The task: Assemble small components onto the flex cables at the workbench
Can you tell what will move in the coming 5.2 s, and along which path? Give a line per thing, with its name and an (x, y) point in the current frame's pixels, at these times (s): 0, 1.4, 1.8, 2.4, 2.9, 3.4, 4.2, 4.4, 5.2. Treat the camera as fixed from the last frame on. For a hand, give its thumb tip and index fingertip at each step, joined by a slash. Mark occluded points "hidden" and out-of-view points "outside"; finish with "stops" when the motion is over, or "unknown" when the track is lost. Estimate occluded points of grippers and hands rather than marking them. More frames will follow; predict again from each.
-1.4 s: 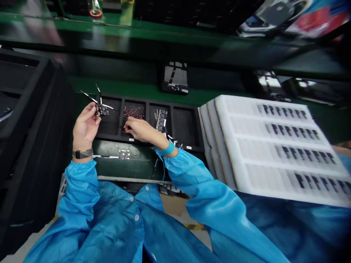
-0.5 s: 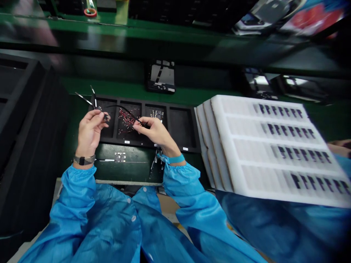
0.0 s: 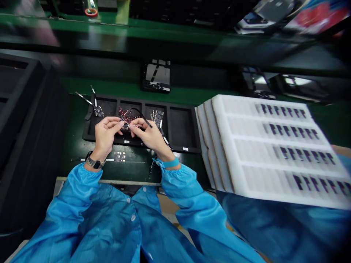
small circuit board with flex cable: (126, 126) (122, 69) (145, 71) (62, 73) stops
small circuit board with flex cable: (120, 154) (120, 154) (120, 154) (120, 154) (120, 156) (122, 157) (116, 133) (122, 129) (126, 130)
left hand: (126, 123)/(120, 120) (126, 73)/(121, 69) (143, 82)/(145, 82) (131, 118)/(130, 120) (120, 159)/(122, 155) (124, 161)/(124, 157) (122, 134)/(119, 138) (128, 131)/(124, 127) (129, 128)/(127, 126)
right hand: (127, 125)/(130, 129) (152, 109)/(145, 112) (155, 106)/(150, 112) (145, 118)/(143, 117) (132, 128)/(131, 129) (133, 127)/(132, 129) (127, 136)/(126, 139) (127, 134)/(127, 137) (128, 131)/(128, 135)

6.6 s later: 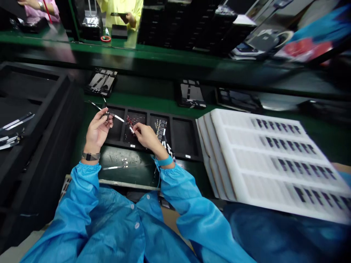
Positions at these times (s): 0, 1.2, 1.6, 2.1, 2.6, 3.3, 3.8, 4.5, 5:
small circuit board with flex cable: (106, 115) (135, 129) (135, 130) (136, 131) (138, 129) (176, 80) (111, 89) stops
small circuit board with flex cable: (124, 163) (124, 163) (124, 163) (124, 163) (124, 163) (124, 163) (124, 163) (123, 161) (117, 137)
left hand: (108, 117)/(107, 110) (134, 131)/(127, 128) (136, 134)/(128, 130) (136, 135)/(129, 131) (134, 132)/(128, 128) (169, 95)/(172, 97) (141, 120)/(139, 122) (123, 164)/(124, 162) (123, 140)/(123, 134)
right hand: (134, 132)/(131, 132) (134, 133)/(134, 135) (134, 136)/(134, 138) (133, 136)/(134, 138) (132, 135)/(132, 136) (172, 111)/(167, 115) (163, 115)/(159, 117) (130, 140)/(131, 142) (131, 137)/(131, 140)

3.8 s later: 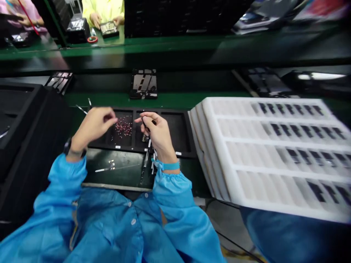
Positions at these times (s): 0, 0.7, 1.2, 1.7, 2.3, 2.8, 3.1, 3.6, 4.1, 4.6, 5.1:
small circuit board with flex cable: (112, 165) (112, 163) (98, 142) (115, 134) (115, 136) (116, 136) (92, 125) (84, 121) (81, 118) (84, 118) (87, 119)
left hand: (120, 122)/(119, 124) (113, 167)/(112, 164) (103, 144)/(105, 138) (116, 130)/(114, 129) (118, 132)/(115, 132) (117, 132)/(114, 131) (92, 122)/(91, 120) (82, 119)/(79, 120) (80, 119)/(76, 114) (84, 120)/(81, 115) (87, 120)/(83, 116)
right hand: (141, 114)/(140, 117) (110, 143)/(114, 144) (109, 141)/(113, 143) (116, 135)/(118, 138) (115, 136)/(119, 139) (117, 134)/(119, 135) (119, 136)/(117, 135) (119, 131)/(118, 133) (119, 127)/(117, 128) (118, 119)/(121, 121) (112, 127)/(114, 126)

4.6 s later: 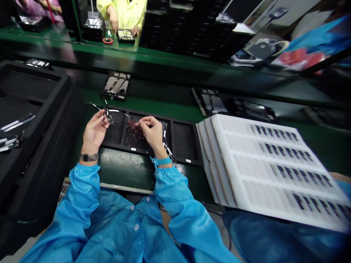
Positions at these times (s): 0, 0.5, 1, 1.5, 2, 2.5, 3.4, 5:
small circuit board with flex cable: (106, 114) (110, 115) (113, 117) (125, 129) (125, 130) (127, 131) (139, 98) (190, 110)
left hand: (104, 116)/(103, 111) (107, 117)/(106, 112) (113, 119)/(110, 114) (127, 128)/(122, 125) (126, 128)/(122, 126) (130, 129)/(122, 127) (129, 102)/(130, 98) (142, 168)/(143, 170)
right hand: (138, 121)/(139, 122) (132, 127)/(131, 127) (130, 127)/(130, 129) (125, 133)/(126, 136) (126, 133)/(126, 137) (127, 133)/(127, 135) (174, 125)/(171, 121) (173, 126)/(171, 128)

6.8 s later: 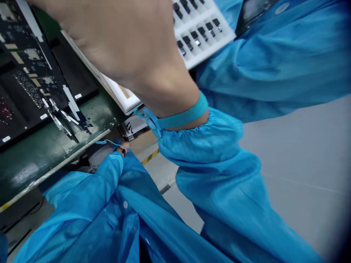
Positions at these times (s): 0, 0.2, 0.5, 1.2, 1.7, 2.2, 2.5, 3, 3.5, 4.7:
strip of circuit boards with flex cables: hidden outside outside (43, 181) (36, 177) (32, 176) (26, 182) stops
small circuit board with flex cable: hidden hidden hidden (15, 201) (12, 202) (13, 201) outside outside outside outside

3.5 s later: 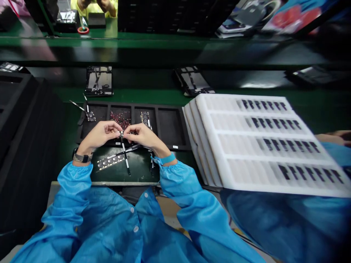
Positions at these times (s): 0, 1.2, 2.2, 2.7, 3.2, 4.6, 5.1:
small circuit board with flex cable: (121, 134) (111, 130) (80, 112) (82, 113) (91, 116) (113, 127) (100, 92)
left hand: (123, 135)/(122, 132) (112, 130)/(113, 126) (80, 111)/(74, 111) (84, 112)/(79, 109) (93, 116)/(90, 110) (115, 126)/(110, 123) (105, 94)/(106, 87)
right hand: (123, 136)/(124, 139) (128, 126)/(131, 130) (115, 129)/(115, 130) (115, 129)/(114, 130) (113, 125)/(114, 126) (112, 130)/(115, 131) (148, 118)/(145, 112)

